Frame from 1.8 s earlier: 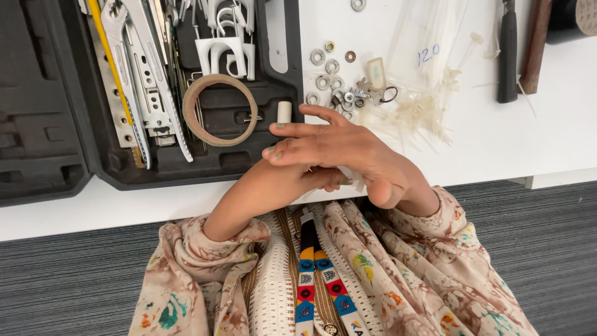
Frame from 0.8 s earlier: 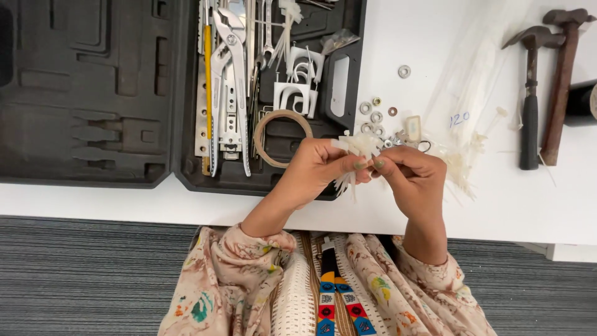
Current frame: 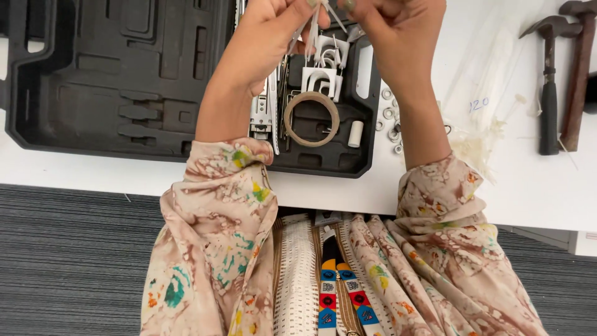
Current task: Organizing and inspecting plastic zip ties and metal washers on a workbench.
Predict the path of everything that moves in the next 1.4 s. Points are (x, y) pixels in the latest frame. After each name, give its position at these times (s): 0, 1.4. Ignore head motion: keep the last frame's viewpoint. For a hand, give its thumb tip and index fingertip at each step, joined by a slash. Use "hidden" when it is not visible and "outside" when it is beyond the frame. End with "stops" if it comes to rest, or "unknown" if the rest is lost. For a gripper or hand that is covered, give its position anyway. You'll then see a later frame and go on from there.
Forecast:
left hand: outside/(318, 12) outside
right hand: (354, 1)/outside outside

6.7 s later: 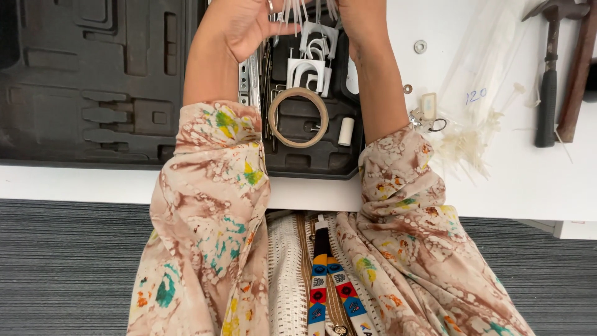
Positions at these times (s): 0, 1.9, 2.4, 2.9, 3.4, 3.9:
bundle of white zip ties: (300, 7) hidden hidden (306, 19) stops

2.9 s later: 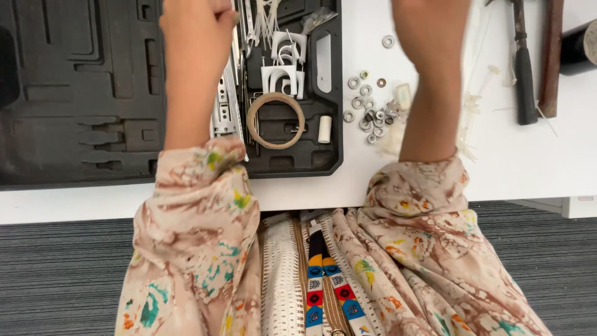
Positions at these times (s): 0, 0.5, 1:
left hand: (235, 14)/(224, 18) (287, 126)/(285, 120) (374, 172)/(373, 167)

